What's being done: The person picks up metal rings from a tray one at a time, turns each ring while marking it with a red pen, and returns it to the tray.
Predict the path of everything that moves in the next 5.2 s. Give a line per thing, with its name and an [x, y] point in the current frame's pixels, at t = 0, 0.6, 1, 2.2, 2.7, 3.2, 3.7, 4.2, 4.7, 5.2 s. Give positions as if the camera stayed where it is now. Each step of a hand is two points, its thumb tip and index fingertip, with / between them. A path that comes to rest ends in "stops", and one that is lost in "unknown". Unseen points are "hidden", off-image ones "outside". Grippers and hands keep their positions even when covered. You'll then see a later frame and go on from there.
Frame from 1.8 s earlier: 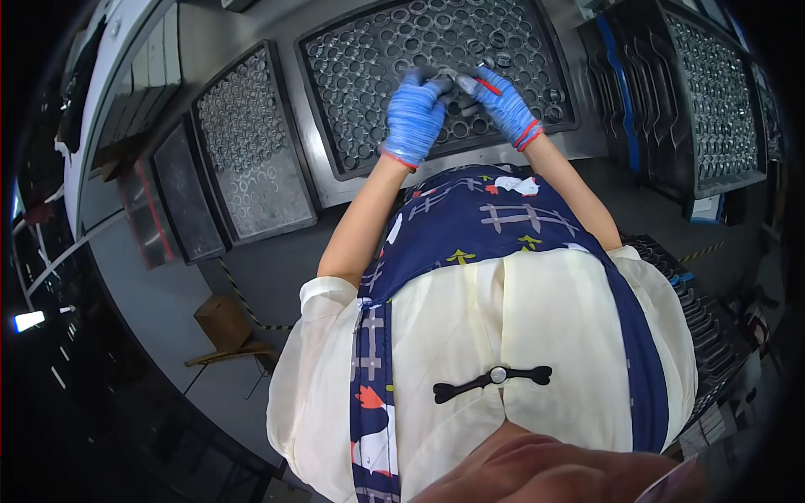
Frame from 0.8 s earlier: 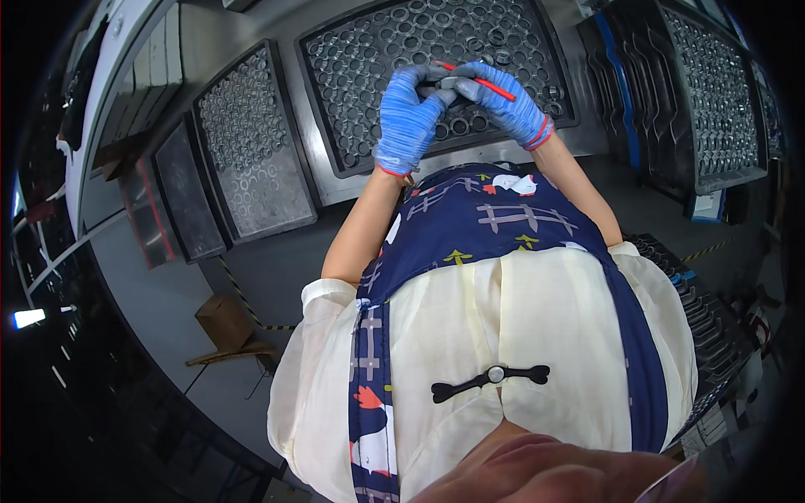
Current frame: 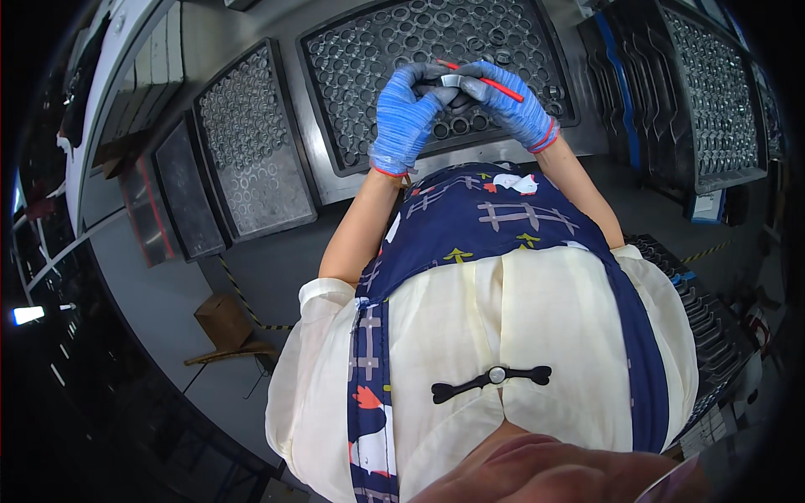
left hand: [451, 94]/[445, 74] [450, 96]/[443, 74] [447, 97]/[443, 75] [447, 97]/[433, 57] [448, 98]/[431, 53] [451, 104]/[435, 56] [456, 106]/[439, 60] [457, 109]/[438, 60] [463, 105]/[439, 56] [456, 98]/[440, 66]
right hand: [467, 83]/[451, 75] [464, 90]/[453, 79] [465, 88]/[452, 76] [460, 81]/[445, 78] [464, 83]/[450, 83] [459, 90]/[449, 85] [462, 93]/[451, 89] [464, 93]/[452, 86] [475, 72]/[459, 77] [477, 64]/[456, 73]

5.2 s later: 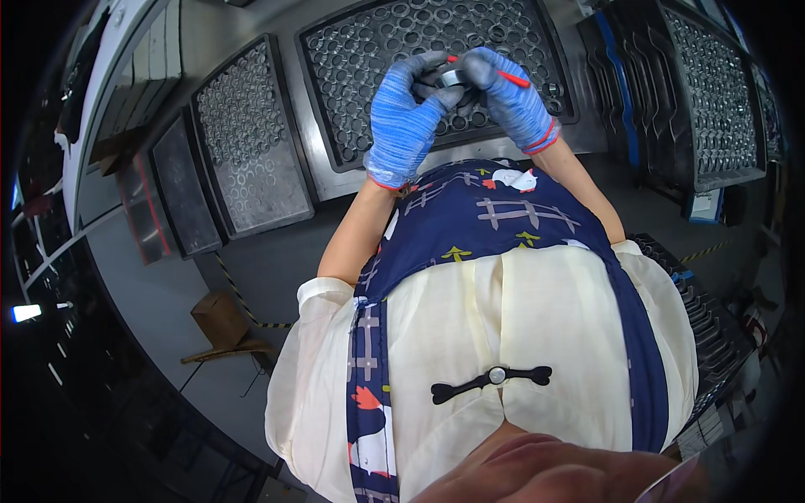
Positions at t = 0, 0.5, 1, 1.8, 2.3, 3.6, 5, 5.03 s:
red pen: [496, 72] [488, 74] [489, 77] [479, 78] [496, 76] [478, 70] [492, 72] [493, 72]
shiny metal ring: [453, 78] [447, 76] [446, 77] [432, 70] hidden hidden hidden hidden
left hand: [455, 93]/[440, 61] [450, 89]/[434, 63] [446, 88]/[432, 63] [426, 78]/[419, 62] [412, 131]/[408, 121] [442, 83]/[437, 61] [452, 85]/[441, 62] [452, 85]/[441, 62]
right hand: [477, 59]/[456, 68] [465, 79]/[449, 69] [469, 79]/[450, 72] [461, 83]/[447, 73] [474, 77]/[466, 67] [454, 73]/[444, 69] [466, 73]/[451, 67] [467, 72]/[451, 67]

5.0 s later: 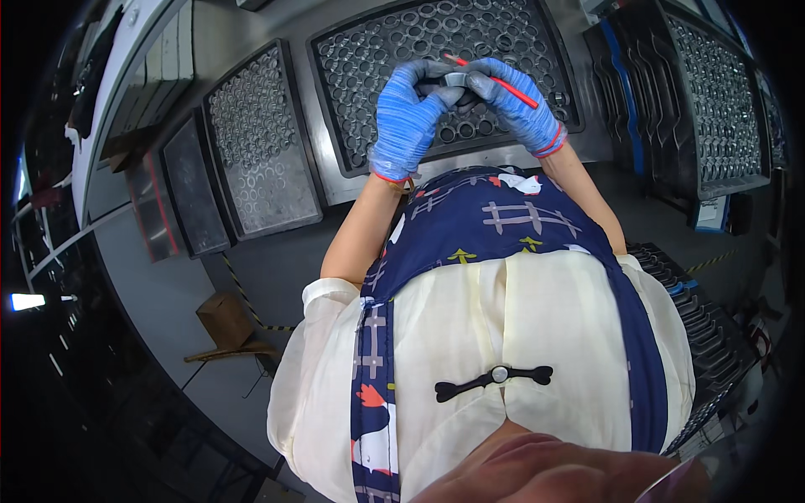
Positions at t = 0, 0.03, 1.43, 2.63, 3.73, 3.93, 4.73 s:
shiny metal ring: hidden hidden hidden hidden hidden [423, 60] [453, 74]
left hand: [458, 93]/[447, 71] [458, 93]/[447, 71] [457, 103]/[438, 72] [443, 87]/[435, 71] [400, 65]/[397, 53] [418, 66]/[417, 54] [453, 85]/[443, 65]

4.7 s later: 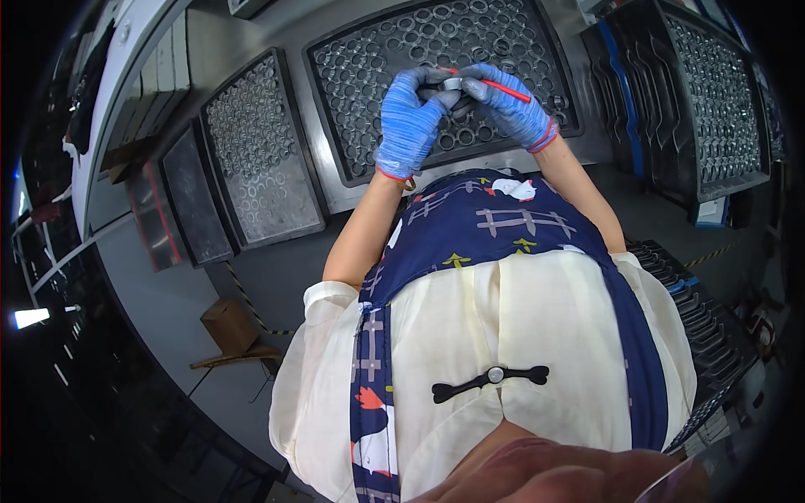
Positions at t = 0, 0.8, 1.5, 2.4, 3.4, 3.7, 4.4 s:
red pen: [492, 84] [491, 87] [489, 90] [492, 88] [475, 78] [481, 84] [499, 90]
shiny metal ring: [453, 84] [450, 87] [449, 89] [452, 87] [397, 63] hidden hidden
left hand: [453, 95]/[443, 75] [452, 98]/[436, 77] [447, 99]/[436, 75] [450, 101]/[441, 77] [395, 68]/[394, 59] [409, 110]/[402, 100] [393, 54]/[390, 44]
right hand: [467, 81]/[451, 79] [469, 87]/[451, 82] [465, 90]/[449, 83] [467, 91]/[452, 82] [450, 85]/[441, 66] [458, 88]/[452, 70] [475, 84]/[467, 73]

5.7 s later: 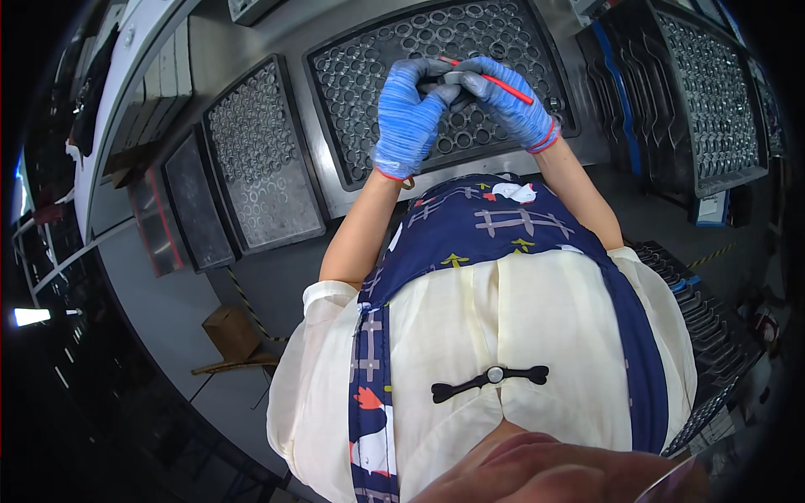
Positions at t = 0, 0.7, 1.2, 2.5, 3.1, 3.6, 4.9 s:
red pen: [491, 79] [491, 84] [493, 83] [476, 79] [486, 70] [475, 73] [470, 80]
shiny metal ring: [452, 78] [450, 80] [453, 80] [400, 57] hidden hidden hidden
left hand: [453, 89]/[446, 69] [450, 89]/[437, 66] [451, 92]/[442, 68] [397, 65]/[394, 60] [397, 77]/[391, 67] [390, 42]/[384, 35] [441, 94]/[428, 75]
right hand: [467, 81]/[451, 72] [469, 81]/[451, 73] [470, 85]/[455, 77] [449, 80]/[445, 62] [464, 70]/[459, 56] [456, 70]/[451, 58] [440, 83]/[429, 81]

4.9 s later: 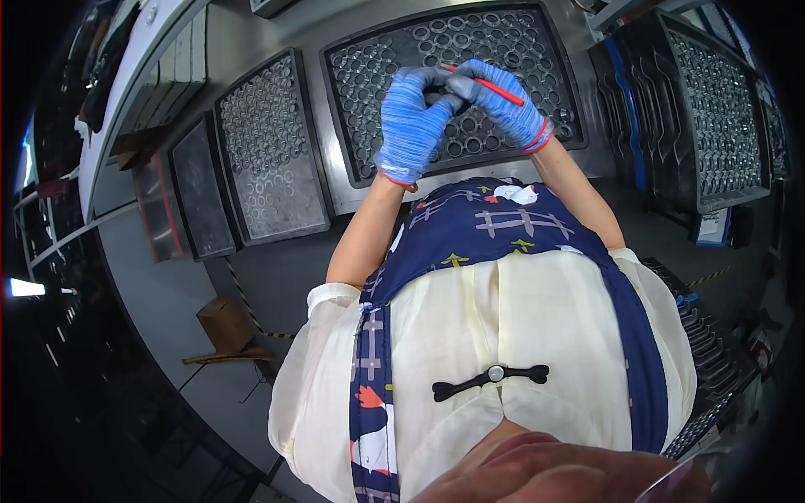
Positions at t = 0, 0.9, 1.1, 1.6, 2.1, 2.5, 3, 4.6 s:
left hand: [456, 96]/[446, 76] [453, 90]/[443, 66] [456, 89]/[441, 66] [456, 87]/[443, 66] [453, 88]/[438, 67] [457, 88]/[441, 66] [454, 87]/[437, 62] [413, 87]/[407, 76]
right hand: [457, 85]/[446, 83] [468, 79]/[453, 72] [470, 79]/[455, 71] [472, 76]/[456, 72] [474, 75]/[452, 70] [477, 72]/[453, 68] [470, 74]/[452, 68] [472, 73]/[471, 59]

